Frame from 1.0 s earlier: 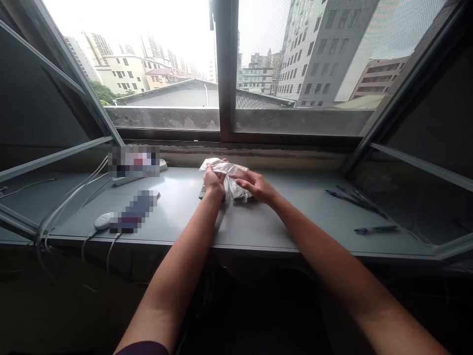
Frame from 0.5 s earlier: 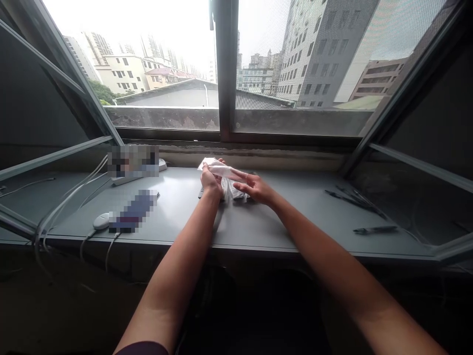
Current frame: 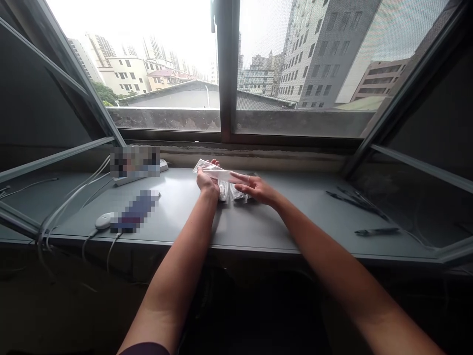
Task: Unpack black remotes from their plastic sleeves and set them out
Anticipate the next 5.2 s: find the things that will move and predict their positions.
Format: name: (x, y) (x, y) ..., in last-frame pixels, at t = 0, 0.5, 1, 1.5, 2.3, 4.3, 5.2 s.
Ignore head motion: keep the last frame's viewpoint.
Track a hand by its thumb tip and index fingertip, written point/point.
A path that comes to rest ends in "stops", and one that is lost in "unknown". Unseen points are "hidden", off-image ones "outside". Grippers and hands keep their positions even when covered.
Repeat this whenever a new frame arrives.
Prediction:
black remote: hidden hidden hidden hidden hidden (200, 184) (241, 162)
clear plastic sleeve: (217, 172) (217, 173) (216, 173) (217, 167) (211, 166) (182, 168) (189, 167)
left hand: (199, 167)/(207, 160) (190, 169)/(202, 160) (198, 160)/(202, 159) (216, 156)/(215, 157) (216, 156)/(216, 157) (177, 157)/(185, 158) (190, 157)/(194, 159)
right hand: (235, 187)/(228, 173) (235, 188)/(228, 174) (241, 179)/(230, 172) (246, 170)/(230, 166) (244, 170)/(231, 166) (198, 201)/(197, 204) (239, 164)/(239, 160)

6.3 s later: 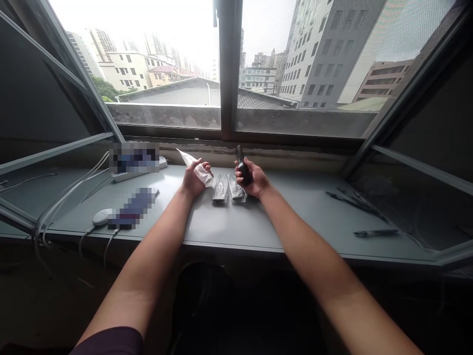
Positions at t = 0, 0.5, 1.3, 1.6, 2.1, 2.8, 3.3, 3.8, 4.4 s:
right hand: (243, 160)/(239, 162) (239, 161)/(236, 162) (246, 161)/(235, 160) (242, 157)/(235, 160) (240, 160)/(234, 162) (241, 162)/(237, 163) (242, 162)/(235, 160) (241, 164)/(232, 162) (232, 171)/(234, 163)

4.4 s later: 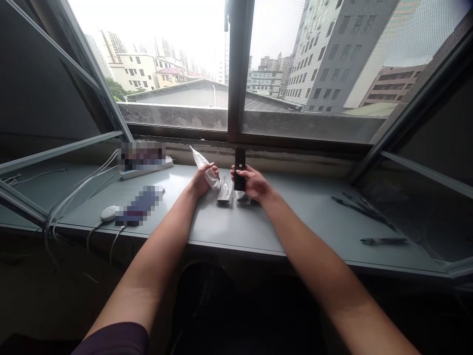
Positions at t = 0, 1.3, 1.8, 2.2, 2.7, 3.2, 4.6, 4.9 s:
black remote: (240, 170) (244, 171) (248, 175) (241, 174) (239, 173) (242, 171) (230, 170) (228, 170)
clear plastic sleeve: (205, 168) (205, 169) (205, 169) (204, 168) (205, 168) (204, 168) (194, 163) (191, 164)
left hand: (215, 164)/(213, 168) (214, 164)/(213, 168) (215, 163)/(213, 168) (215, 163)/(213, 168) (215, 163)/(213, 168) (215, 163)/(213, 168) (203, 156)/(203, 157) (195, 156)/(194, 157)
right hand: (237, 173)/(240, 165) (247, 163)/(239, 163) (250, 162)/(240, 167) (245, 163)/(240, 165) (240, 167)/(239, 166) (242, 165)/(235, 165) (223, 172)/(225, 173) (228, 167)/(227, 172)

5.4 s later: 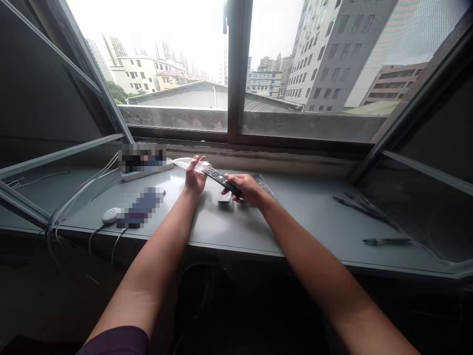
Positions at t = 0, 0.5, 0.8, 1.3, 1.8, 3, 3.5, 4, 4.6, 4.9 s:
black remote: (220, 178) (225, 180) (225, 179) (228, 176) (228, 177) (223, 172) (220, 169) (219, 167) stops
clear plastic sleeve: (191, 165) (203, 161) (207, 160) (216, 160) (217, 162) (207, 161) (208, 157) (206, 159) (209, 160) (213, 160)
left hand: (198, 157)/(196, 157) (214, 164)/(214, 155) (217, 167)/(221, 157) (220, 165)/(221, 166) (222, 168)/(224, 169) (211, 161)/(214, 157) (216, 164)/(220, 159) (203, 159)/(203, 158) (207, 160)/(204, 159) (214, 162)/(210, 160)
right hand: (225, 176)/(221, 181) (225, 176)/(222, 179) (225, 174)/(222, 174) (228, 172)/(230, 171) (226, 173)/(226, 173) (226, 175)/(229, 168) (226, 175)/(225, 173) (228, 176)/(230, 181) (228, 175)/(230, 179) (228, 174)/(228, 173)

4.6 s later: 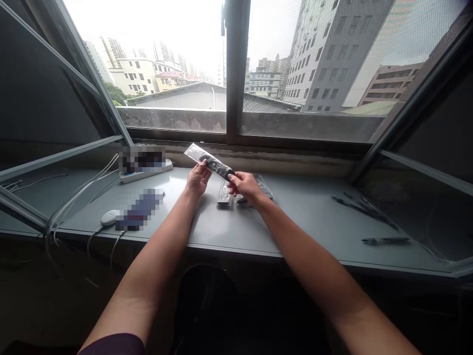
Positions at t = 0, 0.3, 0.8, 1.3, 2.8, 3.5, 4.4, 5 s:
black remote: (218, 168) (218, 166) (208, 163) (207, 163) (215, 166) (214, 171) (216, 165) (216, 174)
clear plastic sleeve: (208, 161) (212, 162) (203, 161) (203, 162) (212, 163) (211, 169) (214, 162) (216, 172)
left hand: (206, 161)/(203, 160) (213, 163)/(209, 161) (206, 162)/(203, 162) (206, 163)/(203, 162) (224, 170)/(225, 168) unknown
right hand: (228, 176)/(229, 180) (227, 175)/(227, 174) (233, 172)/(233, 166) (228, 173)/(224, 171) (219, 183)/(216, 178) (218, 186)/(215, 175) (218, 177)/(220, 182) (214, 187)/(211, 188)

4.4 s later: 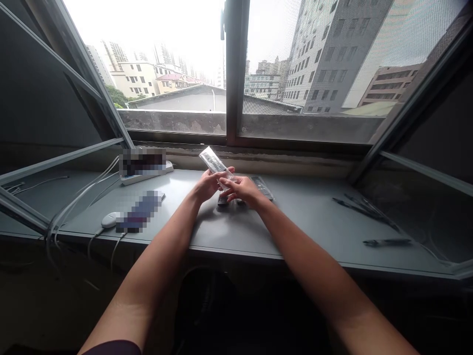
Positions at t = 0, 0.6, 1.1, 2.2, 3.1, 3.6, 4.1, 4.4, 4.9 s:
black remote: (217, 167) (216, 176) (214, 182) (225, 177) (222, 175) (219, 175) (253, 166) (280, 180) (273, 188)
clear plastic sleeve: (214, 164) (216, 174) (215, 179) (226, 174) (223, 172) (218, 171) (251, 163) (278, 179) (272, 187)
black remote in plastic sleeve: (222, 202) (222, 202) (222, 202) (222, 202) (222, 202) (222, 202) (222, 202) (230, 198) (237, 195)
left hand: (226, 174)/(226, 166) (214, 163)/(224, 167) (217, 169)/(222, 172) (225, 171)/(236, 176) (223, 171)/(228, 172) (224, 172)/(228, 164) (223, 169)/(223, 169) (241, 190)/(240, 184) (244, 194)/(244, 186)
right hand: (218, 179)/(220, 184) (214, 188)/(211, 190) (212, 202)/(210, 202) (220, 192)/(219, 192) (234, 175)/(230, 176) (221, 183)/(233, 165) (253, 167)/(251, 161) (281, 178)/(276, 175) (272, 193)/(274, 185)

